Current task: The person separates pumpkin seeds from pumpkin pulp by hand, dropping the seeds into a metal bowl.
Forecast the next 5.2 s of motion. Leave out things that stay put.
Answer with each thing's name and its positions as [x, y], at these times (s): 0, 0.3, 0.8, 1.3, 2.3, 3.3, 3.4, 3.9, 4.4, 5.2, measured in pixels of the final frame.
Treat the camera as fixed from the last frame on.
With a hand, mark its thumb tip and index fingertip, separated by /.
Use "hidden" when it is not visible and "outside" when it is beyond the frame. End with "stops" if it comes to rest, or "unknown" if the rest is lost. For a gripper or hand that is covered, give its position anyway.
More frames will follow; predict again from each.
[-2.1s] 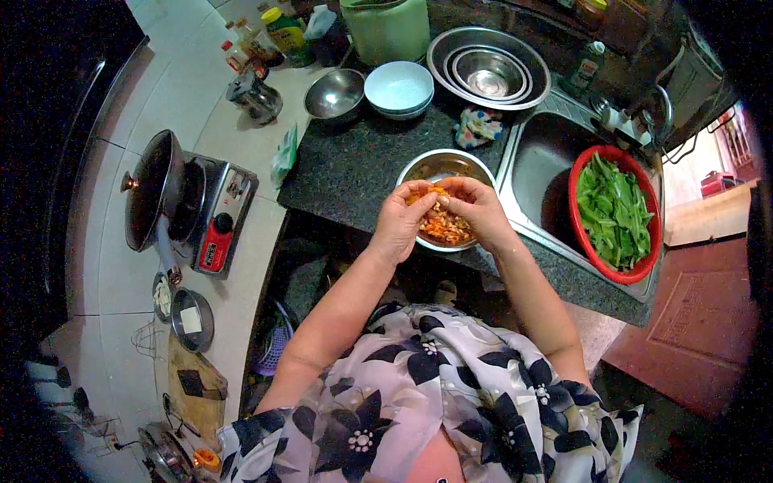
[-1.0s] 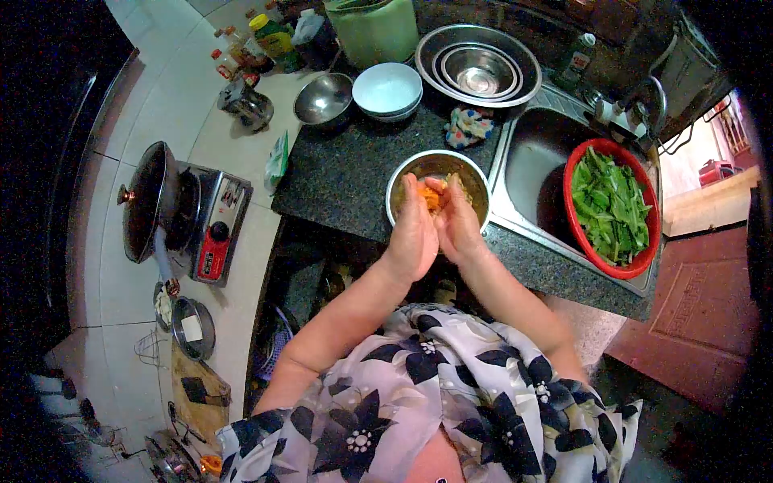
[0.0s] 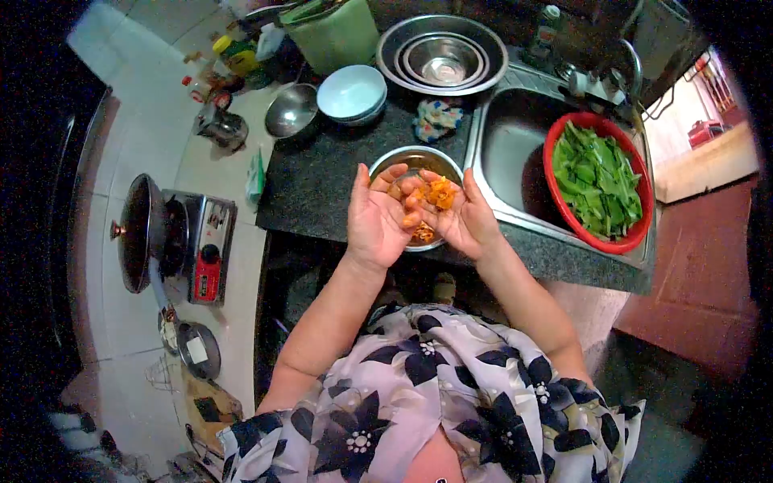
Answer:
small clump of orange pumpkin pulp: [441, 193] [459, 195] [443, 197] [430, 199] [529, 302] hidden hidden hidden hidden hidden
stringy clump of orange pumpkin pulp with seeds: [424, 234] [424, 234] [424, 234] [424, 234] [424, 234] [424, 234] [404, 223] [421, 187] [409, 182] [393, 182]
left hand: [359, 168]/[402, 168] [442, 191]/[443, 186] [439, 208]/[440, 195] [420, 204]/[422, 189] [450, 206]/[448, 205] [378, 201]/[380, 195] [370, 197]/[372, 192] [376, 187]/[379, 178] [397, 186]/[393, 176] [373, 185]/[376, 167]
right hand: [472, 168]/[424, 173] [493, 174]/[444, 171] [471, 171]/[421, 175] [458, 168]/[410, 176] [537, 287]/[523, 292] [420, 226]/[418, 219] [409, 225]/[407, 215] [418, 176]/[407, 168] [401, 195]/[400, 172] [418, 170]/[410, 162]

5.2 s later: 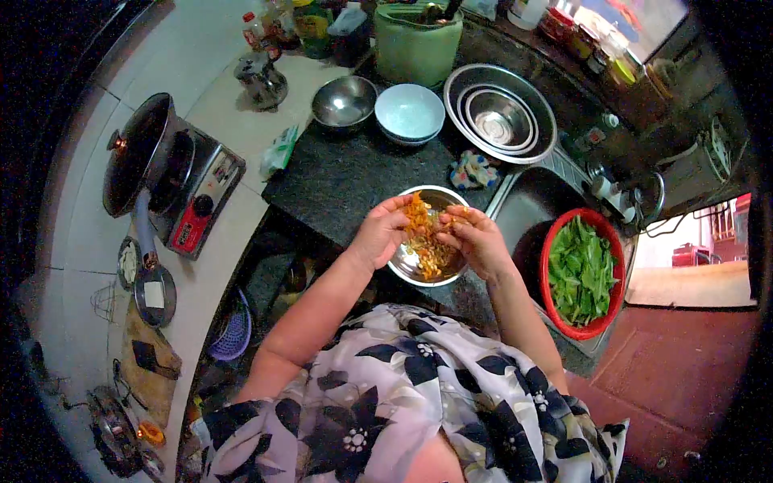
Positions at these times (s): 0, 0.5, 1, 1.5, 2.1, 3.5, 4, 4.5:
left hand: [409, 215]/[416, 198] [420, 217]/[423, 209] [416, 220]/[418, 213] [417, 226]/[418, 217] [417, 225]/[417, 217] stops
right hand: [455, 221]/[450, 210] [437, 217]/[437, 206] [438, 216]/[435, 211] [430, 220]/[427, 212] [433, 224]/[429, 213] [441, 231]/[440, 221] [435, 225]/[435, 216] [426, 231]/[430, 222]

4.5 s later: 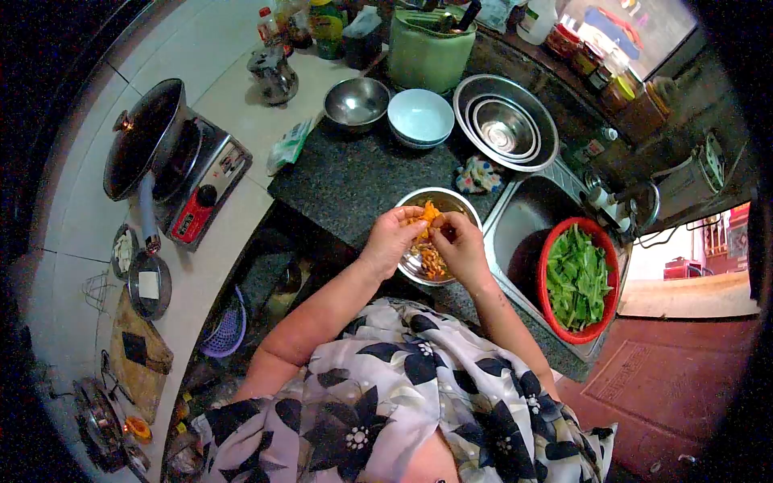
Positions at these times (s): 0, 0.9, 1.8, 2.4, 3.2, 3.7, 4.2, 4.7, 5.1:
left hand: [424, 222]/[424, 213] [426, 229]/[428, 218] [420, 223]/[420, 211] [424, 229]/[426, 216] [417, 228]/[423, 216] [422, 227]/[426, 217] [415, 216]/[419, 212] [418, 218]/[424, 216] [404, 211]/[422, 204]
right hand: [436, 231]/[440, 222] [437, 234]/[440, 222] [444, 225]/[440, 216] [440, 224]/[441, 213] [446, 225]/[444, 216] [438, 227]/[438, 215] [464, 214]/[457, 203] [444, 229]/[443, 222] [453, 217]/[447, 209]

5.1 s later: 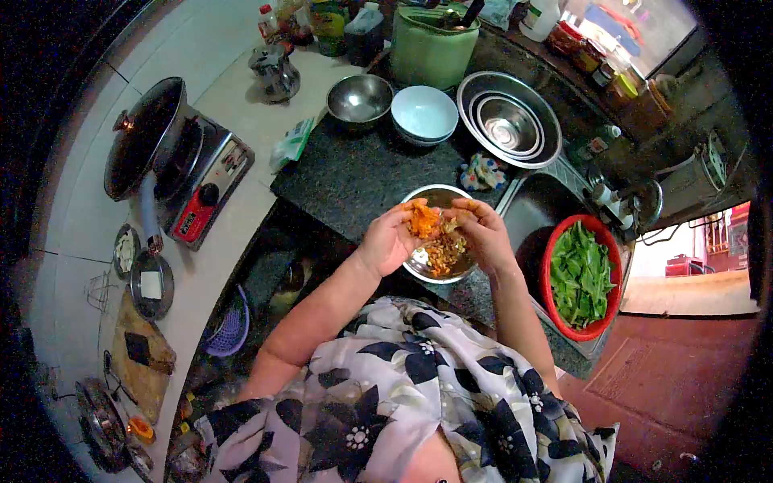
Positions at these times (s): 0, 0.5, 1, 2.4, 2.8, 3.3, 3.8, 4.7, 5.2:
left hand: [409, 209]/[426, 202] [421, 219]/[427, 204] [425, 227]/[427, 202] [430, 223]/[436, 213] [431, 225]/[438, 216] [417, 212]/[427, 203] [423, 210]/[429, 204] [426, 214]/[433, 214] [418, 213]/[427, 209]
right hand: [458, 215]/[452, 207] [435, 229]/[439, 213] [447, 215]/[442, 212] [457, 211]/[452, 206] [441, 221]/[446, 211] [460, 209]/[454, 207] [450, 215]/[452, 205] stops

